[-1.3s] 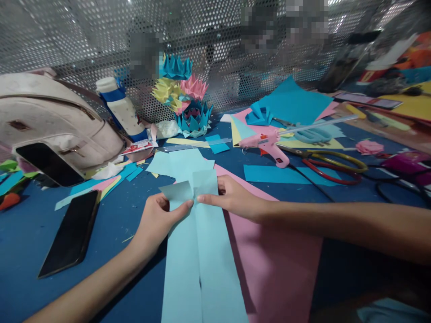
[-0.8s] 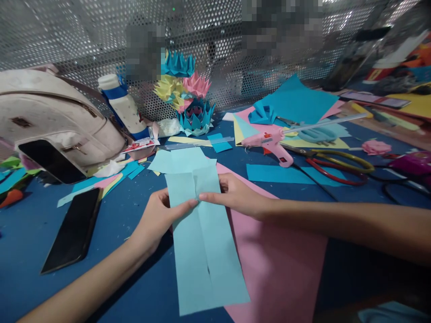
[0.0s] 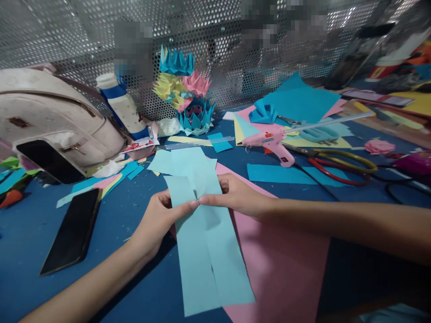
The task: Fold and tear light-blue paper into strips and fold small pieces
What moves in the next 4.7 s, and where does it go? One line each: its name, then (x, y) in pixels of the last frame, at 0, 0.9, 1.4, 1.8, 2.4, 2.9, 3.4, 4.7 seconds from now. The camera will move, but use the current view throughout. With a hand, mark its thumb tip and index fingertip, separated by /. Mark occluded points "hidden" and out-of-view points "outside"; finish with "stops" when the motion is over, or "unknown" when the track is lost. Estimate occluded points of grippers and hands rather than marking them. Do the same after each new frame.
light-blue paper strip pair: (206, 239) (203, 230) (203, 236) (201, 226) (206, 228) (207, 228) (204, 223) (201, 211)

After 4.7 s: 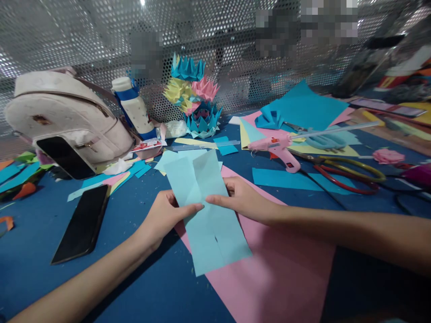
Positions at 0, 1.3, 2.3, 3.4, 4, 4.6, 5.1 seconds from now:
light-blue paper strip pair: (207, 211) (206, 207) (203, 200) (202, 194) (201, 194) (201, 196) (199, 192)

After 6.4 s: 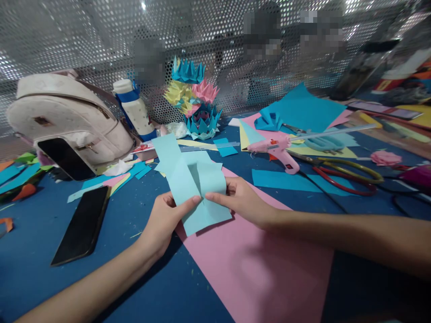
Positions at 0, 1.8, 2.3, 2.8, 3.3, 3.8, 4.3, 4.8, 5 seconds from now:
light-blue paper strip pair: (195, 191) (187, 198) (198, 206) (207, 200) (211, 209) (200, 222) (156, 181) (119, 145) (128, 156)
wide light-blue paper sheet: (215, 167) (215, 167) (215, 167) (215, 167) (215, 167) (215, 167) (205, 191) (218, 173) (227, 172)
left hand: (202, 196)/(201, 194) (192, 191)/(202, 179) (197, 190)/(196, 158) (186, 207)/(187, 190) (199, 214)/(200, 205) (166, 205)/(172, 202) (117, 181)/(126, 169) (79, 166)/(87, 155) (100, 176)/(108, 166)
right hand: (204, 195)/(209, 195) (216, 220)/(213, 197) (225, 241)/(225, 232) (252, 200)/(242, 192) (249, 203)/(240, 202) (235, 182)/(224, 175) (205, 192)/(196, 171) (224, 169)/(216, 150) (233, 167)/(225, 148)

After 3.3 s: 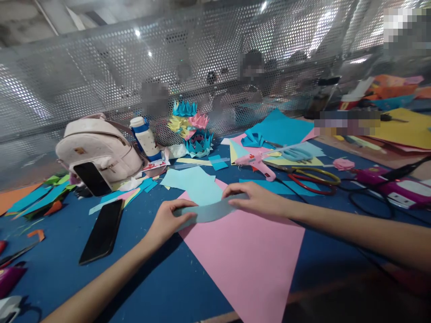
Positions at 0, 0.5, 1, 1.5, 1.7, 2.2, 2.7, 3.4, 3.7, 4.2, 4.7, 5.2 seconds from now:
light-blue paper strip pair: (205, 212) (197, 223) (162, 190) (136, 165) (141, 172) (163, 202) stops
wide light-blue paper sheet: (205, 190) (205, 190) (198, 200) (206, 185) (210, 183) (182, 206) (206, 216) (207, 215) (206, 217) (209, 219) (208, 224) (205, 228)
left hand: (195, 213)/(196, 208) (170, 207)/(174, 207) (135, 190)/(140, 182) (109, 180)/(113, 173) (123, 186)/(127, 180) (160, 190)/(162, 164) (193, 209)/(189, 211) (199, 234)/(204, 217) (190, 233)/(197, 225) (193, 238)/(206, 224) (198, 250)/(206, 229) (187, 236)/(206, 225)
right hand: (231, 202)/(225, 202) (219, 187)/(213, 183) (200, 198)/(193, 182) (214, 179)/(207, 165) (218, 176)/(211, 163) (209, 192)/(193, 182) (221, 203)/(204, 189) (231, 225)/(212, 212) (231, 217)/(214, 211) (229, 222)/(214, 212) (228, 220)/(211, 220) (228, 221)/(213, 221)

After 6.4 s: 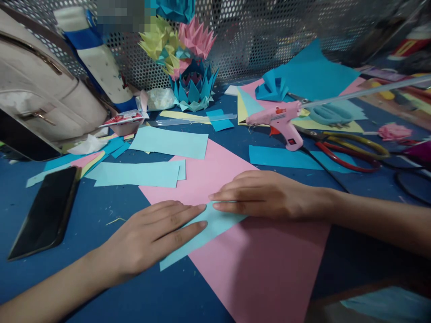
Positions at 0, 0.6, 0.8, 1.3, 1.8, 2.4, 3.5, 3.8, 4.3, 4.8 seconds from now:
wide light-blue paper sheet: (207, 226) (208, 223) (208, 224) (207, 214) (207, 217) (207, 217) (207, 219) (205, 209) stops
left hand: (175, 235)/(204, 224) (176, 233)/(204, 225) (175, 233)/(203, 225) (172, 221)/(199, 210) (172, 224)/(197, 214) (172, 224)/(196, 217) (169, 224)/(197, 220) (164, 222)/(192, 211) (161, 219)/(186, 213) (161, 218)/(185, 214)
right hand: (238, 209)/(211, 208) (243, 225)/(218, 210) (244, 220)/(217, 212) (238, 214)/(212, 212) (242, 223)/(215, 214) (244, 217)/(217, 219) (247, 221)/(217, 222) (242, 210)/(214, 206) (248, 202)/(225, 206) (241, 206)/(219, 195)

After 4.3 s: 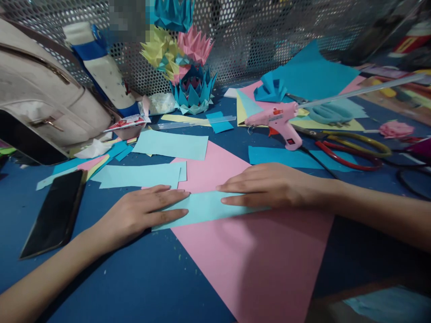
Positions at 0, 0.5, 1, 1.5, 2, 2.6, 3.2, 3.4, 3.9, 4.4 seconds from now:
left hand: (162, 219)/(187, 213) (163, 218)/(186, 214) (162, 215)/(186, 214) (162, 214)/(187, 214) (153, 214)/(182, 216) (140, 213)/(176, 216) (139, 212)/(177, 214) (140, 212)/(177, 214) (159, 217)/(175, 214) (173, 211)/(198, 204)
right hand: (247, 202)/(225, 206) (240, 205)/(218, 195) (239, 203)/(217, 196) (240, 202)/(218, 194) (238, 204)/(217, 196) (239, 203)/(216, 195) (239, 203)/(216, 195) (238, 204)/(216, 196) (238, 204)/(217, 196) (242, 207)/(218, 198)

